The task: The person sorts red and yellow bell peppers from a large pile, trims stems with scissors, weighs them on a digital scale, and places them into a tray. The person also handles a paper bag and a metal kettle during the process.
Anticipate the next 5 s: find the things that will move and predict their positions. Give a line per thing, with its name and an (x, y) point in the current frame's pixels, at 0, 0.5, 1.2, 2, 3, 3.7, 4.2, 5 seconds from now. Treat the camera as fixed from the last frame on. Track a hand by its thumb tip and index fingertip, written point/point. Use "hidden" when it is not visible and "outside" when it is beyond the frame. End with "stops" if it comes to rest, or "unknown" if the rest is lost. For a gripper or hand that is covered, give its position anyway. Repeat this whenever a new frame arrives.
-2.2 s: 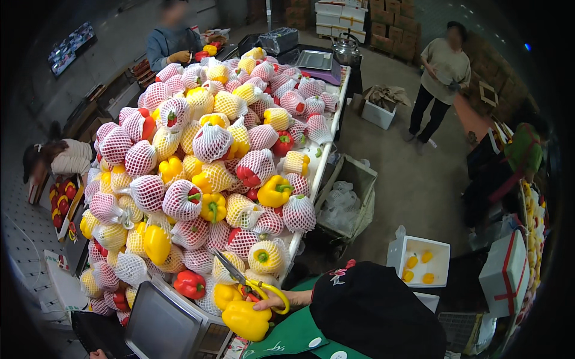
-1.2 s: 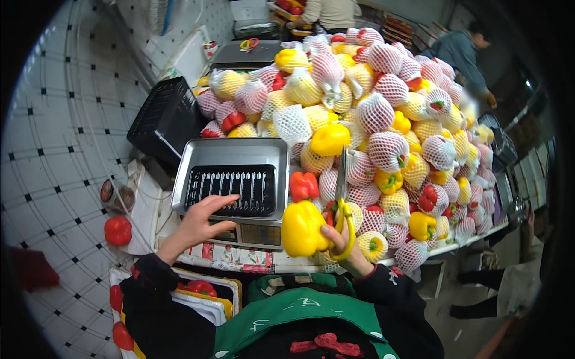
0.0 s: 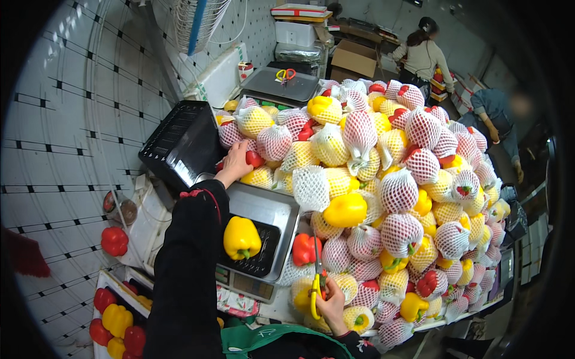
scissors with yellow and red handles: (318, 272) (326, 272) (362, 264) (402, 278) (350, 290) (360, 268) stops
large red bell pepper: (251, 156) (250, 155) (326, 281) (364, 291) (308, 281) (319, 285) (329, 292) (335, 291)
white foam net sleeve: (248, 146) (250, 145) (327, 278) (372, 285) (339, 288) stops
left hand: (249, 165)/(245, 142) (249, 167)/(248, 138) (302, 273)/(305, 232) (361, 315)/(345, 260) (269, 271)/(307, 253) (330, 297)/(292, 257) (334, 292)/(322, 282) (340, 301)/(327, 274)
right hand: (310, 292)/(317, 278) (317, 287)/(323, 277) (331, 292)/(348, 265) (374, 286)/(377, 274) (339, 300)/(367, 289) (368, 281)/(377, 271) (344, 295)/(353, 289) (365, 292)/(372, 287)

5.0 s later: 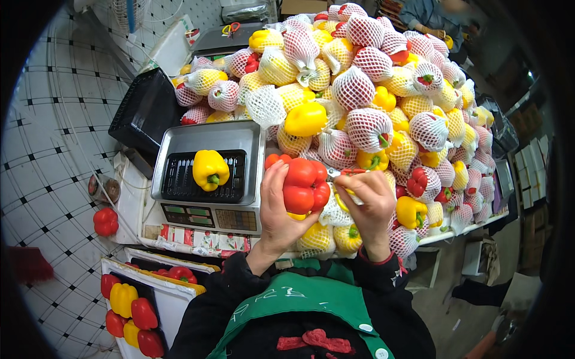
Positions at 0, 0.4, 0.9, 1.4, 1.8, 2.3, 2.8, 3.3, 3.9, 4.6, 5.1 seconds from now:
large red bell pepper: (303, 185) (305, 191) (246, 168) (176, 151) (180, 159) (181, 169) stops
small red bell pepper: (105, 221) (105, 221) (105, 221) (105, 221) (105, 221) (105, 221) (107, 224) (106, 220) (93, 219) (106, 224) (107, 223)
left hand: (320, 205)/(287, 166) (317, 209)/(294, 175) (274, 185)/(217, 154) (199, 149)/(160, 148) (197, 156)/(168, 153) (176, 98)/(165, 95) (107, 208)/(95, 203) (117, 218)/(99, 208) (106, 214)/(89, 205) (102, 201)/(102, 205) (97, 231)/(98, 226)
right hand: (341, 186)/(345, 175) (323, 196)/(326, 191) (361, 181)/(365, 176) (361, 177)/(358, 170) (340, 186)/(340, 182) (343, 191)/(345, 196) (332, 214)/(338, 214) (310, 219)/(319, 219) (308, 219)/(320, 223) (293, 233)/(303, 234) (286, 239)/(296, 240)

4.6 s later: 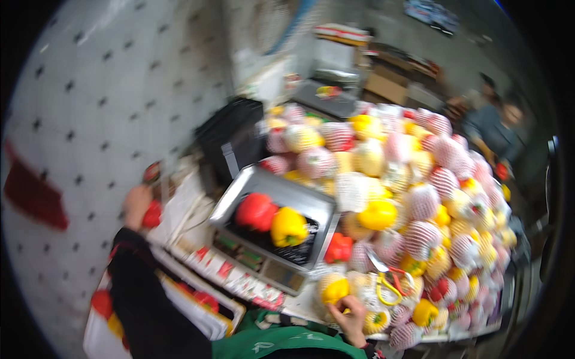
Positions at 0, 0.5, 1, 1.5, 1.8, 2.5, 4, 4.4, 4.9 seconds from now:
small red bell pepper: (150, 214) (149, 212) (151, 213) (159, 249) stops
left hand: (153, 187)/(150, 191) (130, 209)/(134, 205) (137, 211)/(139, 206) (136, 207)/(138, 208) (137, 207)/(136, 208) (136, 203)/(135, 204) (143, 214)/(142, 214) (150, 210)/(148, 212) (168, 201)/(164, 201)
right hand: (331, 305)/(339, 309) (324, 308)/(332, 312) (322, 307)/(330, 310) (319, 307)/(328, 311) (319, 308)/(328, 310) (334, 301)/(342, 306) (312, 305)/(312, 302) (331, 301)/(329, 300) (389, 324)/(391, 314)

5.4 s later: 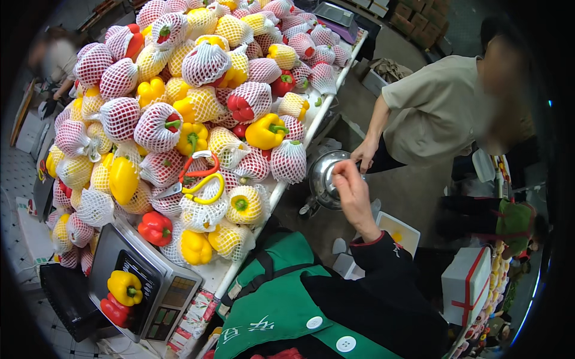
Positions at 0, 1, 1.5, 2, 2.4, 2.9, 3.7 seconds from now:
metal kettle: (331, 180) (337, 192) (325, 199) (313, 190) (307, 201) (305, 217) (289, 258)
left hand: outside outside outside outside outside outside (320, 307)/(309, 309)
right hand: (337, 176)/(335, 174) (356, 186)/(355, 179) (347, 177)/(341, 168) (348, 173)/(345, 169) (348, 178)/(343, 172) (334, 182)/(336, 173) (299, 228)/(299, 214)

